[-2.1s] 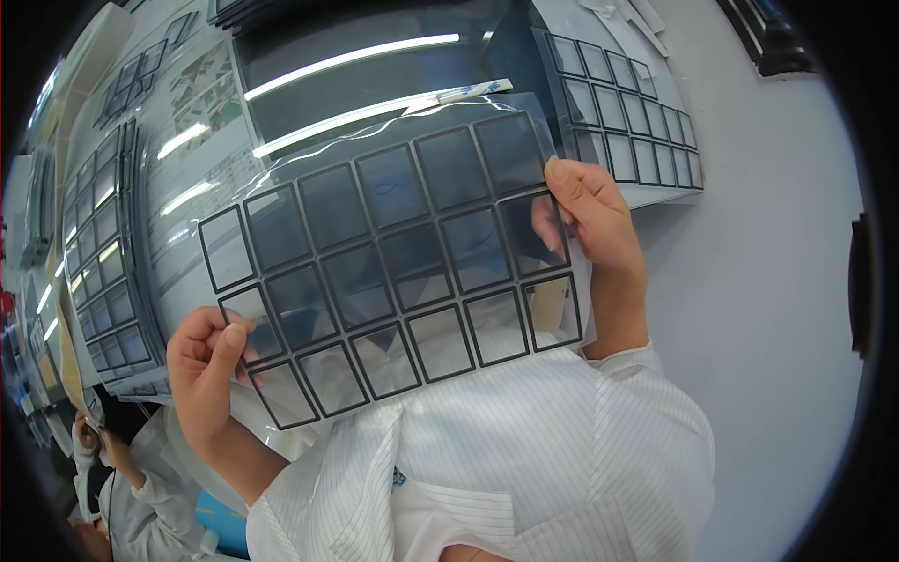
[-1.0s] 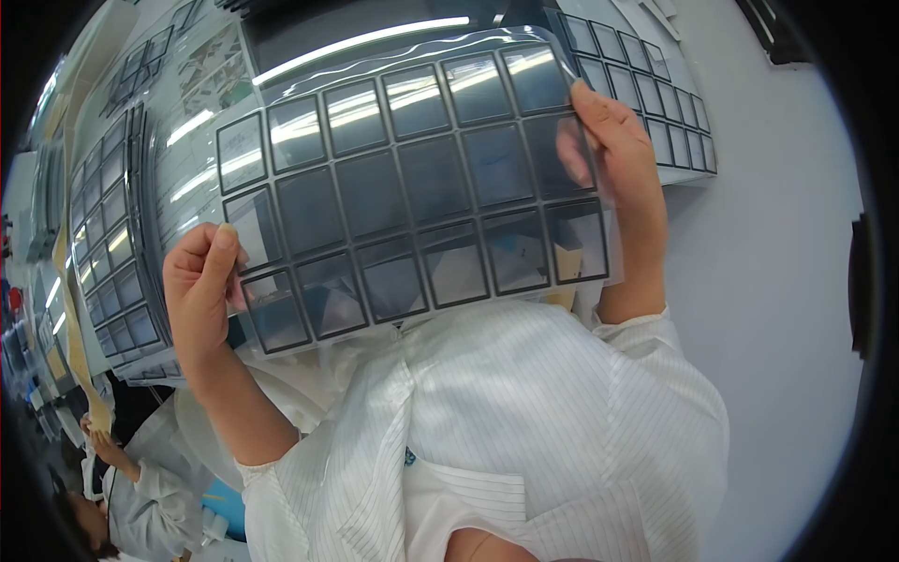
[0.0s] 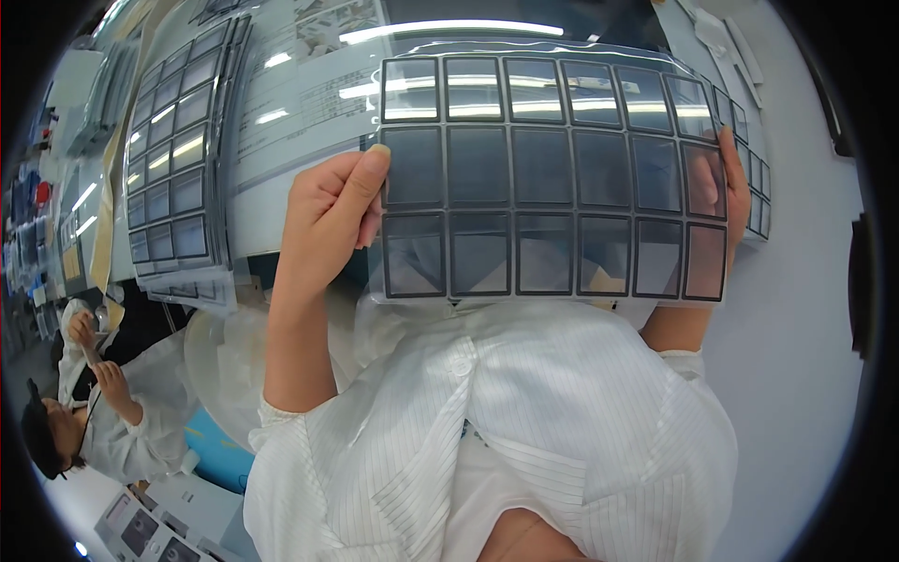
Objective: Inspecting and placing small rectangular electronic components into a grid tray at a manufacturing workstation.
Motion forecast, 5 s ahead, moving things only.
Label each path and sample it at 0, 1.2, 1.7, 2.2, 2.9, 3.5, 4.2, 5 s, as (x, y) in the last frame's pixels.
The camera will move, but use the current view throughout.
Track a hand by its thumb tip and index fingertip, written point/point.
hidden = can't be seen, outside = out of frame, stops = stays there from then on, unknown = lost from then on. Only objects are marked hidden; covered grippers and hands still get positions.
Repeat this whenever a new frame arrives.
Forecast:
clear sheet of black-framed panels with blue marks: (565, 171) (545, 151) (547, 155) (486, 197) (452, 197) (451, 189) (450, 174) (421, 180)
white-handled craft knife: (604, 85) (604, 85) (604, 85) (604, 85) (585, 83) (581, 42) (613, 7) (613, 7)
left hand: (378, 148)/(377, 207) (349, 124)/(350, 179) (325, 124)/(325, 183) (320, 198)/(313, 252) (324, 261)/(310, 277) (318, 243)/(326, 257) (309, 233)/(315, 247) (286, 243)/(292, 261)
right hand: (729, 133)/(722, 189) (696, 117)/(681, 94) (696, 102)/(685, 140) (619, 153)/(641, 195) (624, 77)/(610, 57) (599, 55)/(604, 46) (680, 212)/(693, 238) (666, 109)/(667, 108)

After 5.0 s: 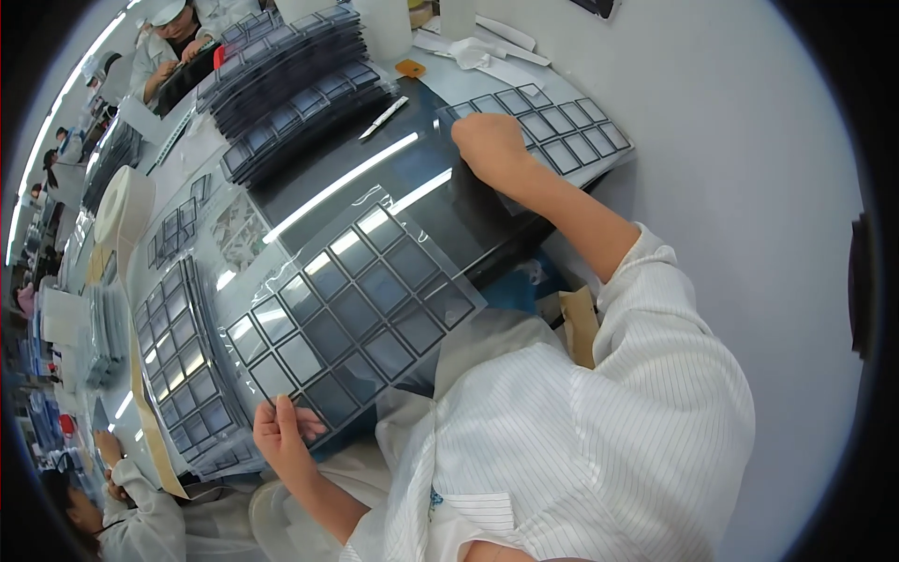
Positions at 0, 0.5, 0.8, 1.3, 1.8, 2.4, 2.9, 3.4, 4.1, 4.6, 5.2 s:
clear sheet of black-framed panels with blue marks: (344, 318) (341, 321) (342, 322) (344, 320) (319, 349) (294, 366) (409, 196) (437, 178) stops
clear sheet of black-framed panels: (541, 136) (542, 132) (541, 130) (576, 151) (455, 191) (427, 187) (427, 187) (427, 187) hidden hidden hidden
left hand: (279, 396)/(290, 408) (279, 396)/(292, 405) (280, 394)/(293, 405) (281, 398)/(294, 410) (279, 434)/(291, 441) (265, 452)/(275, 454) (344, 279)/(355, 303) (383, 249)/(369, 283) (393, 263)/(376, 284) (387, 267)/(371, 288) (386, 266)/(370, 287)
right hand: (471, 147)/(472, 146) (469, 131)/(470, 130) (458, 127)/(463, 124) (512, 89)/(520, 83) (361, 194)/(372, 186) (348, 267)/(360, 255) (453, 80)/(460, 90) (474, 88)/(481, 98) (478, 90)/(481, 99) (475, 95)/(483, 102) (478, 100)/(490, 102)

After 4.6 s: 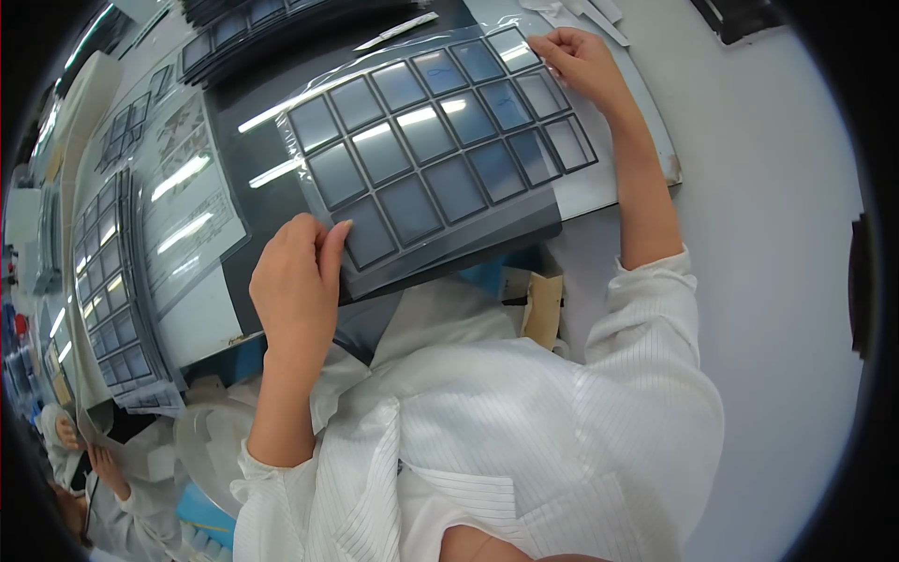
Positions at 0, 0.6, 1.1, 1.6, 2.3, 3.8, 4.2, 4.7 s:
clear sheet of black-framed panels with blue marks: (444, 126) (443, 124) (437, 133) (437, 132) (437, 131) (429, 126) (395, 203) (346, 282)
white-handled craft knife: (398, 30) (398, 30) (398, 30) (398, 30) (398, 30) (398, 30) (389, 30) (316, 212)
left hand: (344, 227)/(317, 250) (342, 227)/(316, 250) (344, 274)/(342, 264) (337, 291)/(348, 264) (357, 292)/(353, 264) (359, 195)/(383, 208) (310, 299)/(333, 293) (266, 352)/(290, 344)
right hand: (530, 41)/(536, 53) (531, 48)/(544, 56) (490, 178)/(495, 159) (466, 249)/(452, 213) (463, 243)/(454, 212) (455, 213)/(446, 198) (413, 20)/(407, 22) (329, 211)/(317, 201)

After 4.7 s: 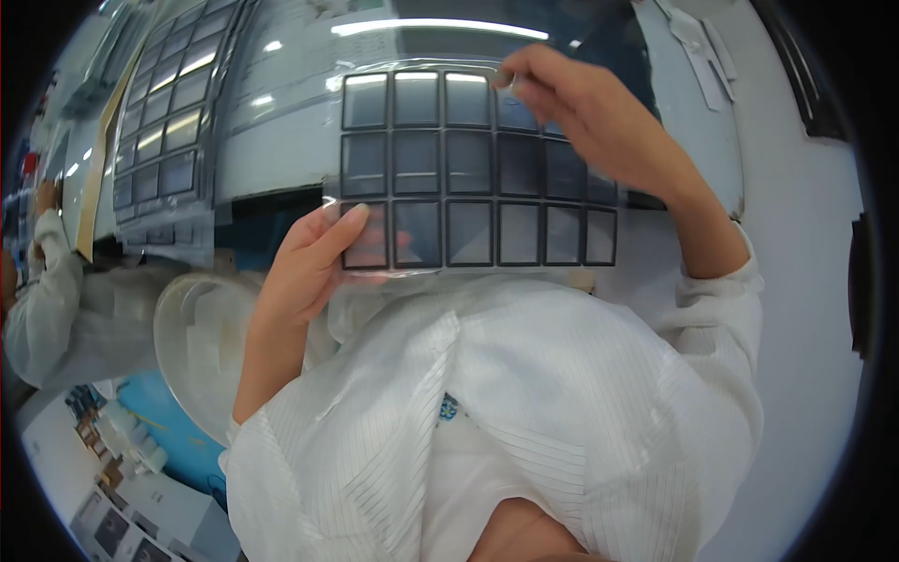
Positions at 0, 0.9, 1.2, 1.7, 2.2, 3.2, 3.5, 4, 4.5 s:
clear sheet of black-framed panels with blue marks: (489, 164) (459, 151) (459, 153) (455, 154) (477, 156) (491, 139) stops
white-handled craft knife: (511, 84) (329, 212) (322, 212) (381, 208) (470, 205) (649, 214) (603, 235) (637, 156) (644, 209)
single-row strip of black-framed panels: hidden hidden hidden hidden hidden (449, 265) (479, 318) (492, 180) (489, 182)
left hand: (357, 209)/(382, 213) (369, 206)/(395, 214) (370, 206)/(397, 218) (370, 209)/(397, 215) (369, 210)/(393, 217) (374, 225)/(403, 236) (430, 308)/(443, 305) (363, 156)/(330, 191) (347, 177)/(365, 203)
right hand: (527, 88)/(511, 77) (387, 199)/(369, 190) (379, 199)/(369, 189) (434, 196)/(421, 186) (515, 198)/(508, 191) (678, 208)/(676, 200) (567, 276)/(565, 212) (605, 173)/(617, 159) (615, 198)/(613, 223)

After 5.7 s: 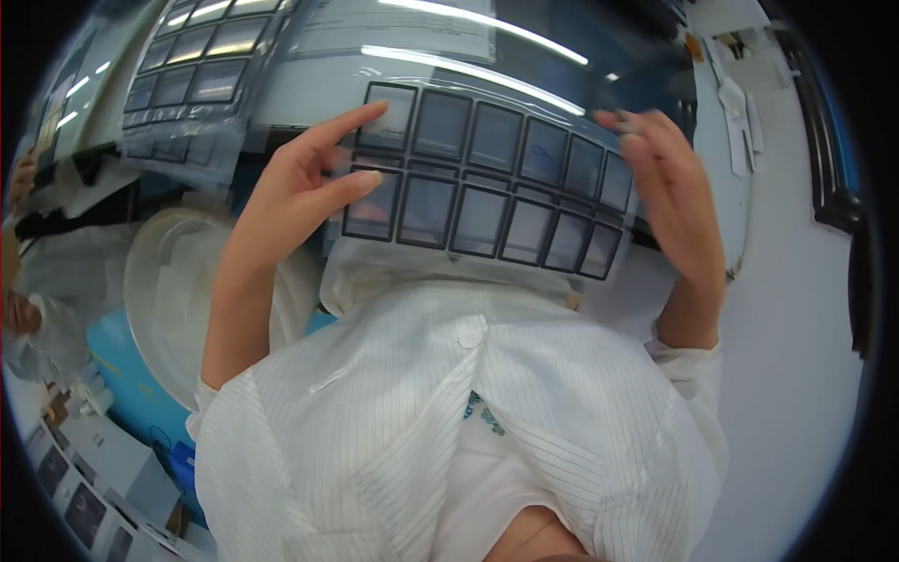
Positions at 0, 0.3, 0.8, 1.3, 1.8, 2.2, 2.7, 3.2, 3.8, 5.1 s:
clear sheet of black-framed panels with blue marks: (506, 169) (496, 159) (487, 157) (490, 161) (489, 160) (505, 167) stops
white-handled craft knife: (622, 125) (411, 139) (371, 144) (400, 151) (514, 178) (588, 201) (615, 212) (610, 213) (610, 217) (652, 210)
right hand: (612, 148)/(612, 135) (449, 149)/(415, 134) (411, 151)/(387, 141) (435, 157)/(418, 147) (546, 183)/(528, 173) (613, 205)/(599, 194) (637, 218)/(627, 209) (638, 225)/(626, 213) (639, 231)/(629, 216) (661, 217)/(662, 211)

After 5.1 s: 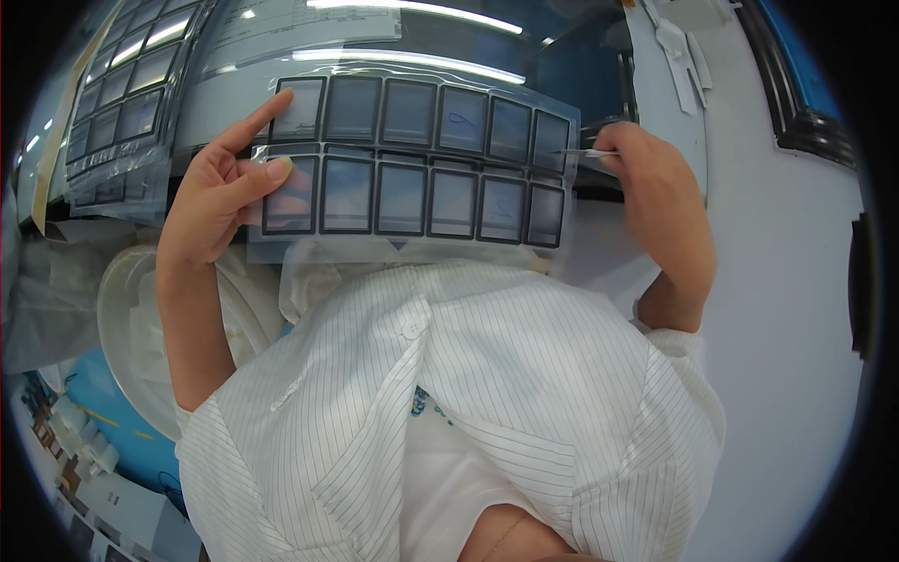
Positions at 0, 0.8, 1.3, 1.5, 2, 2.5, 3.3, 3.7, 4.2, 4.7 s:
clear sheet of black-framed panels with blue marks: (433, 135) (410, 121) (398, 101) (402, 96) (402, 99) stops
white-handled craft knife: (593, 153) (580, 185) (573, 175) (576, 175) (581, 172) (560, 187) (555, 178) (544, 175) (534, 171) (524, 167)
single-row strip of black-framed panels: (426, 201) (417, 219) (419, 221) (447, 227) (432, 214) (442, 197) stops
left hand: (287, 166)/(285, 102) (254, 207)/(243, 147) (303, 216)/(324, 197) (371, 190)/(410, 190) (395, 247)/(390, 211) (446, 272)/(471, 231) (480, 213)/(492, 198) (481, 216)/(491, 202) (480, 214)/(492, 207) (485, 216)/(497, 213)
right hand: (604, 159)/(604, 152) (537, 189)/(526, 188) (531, 180)/(522, 174) (539, 176)/(530, 175) (543, 176)/(525, 167) (522, 192)/(513, 175) (571, 187)/(563, 162) (562, 190)/(553, 169) (562, 183)/(548, 165) (566, 194)/(544, 166)

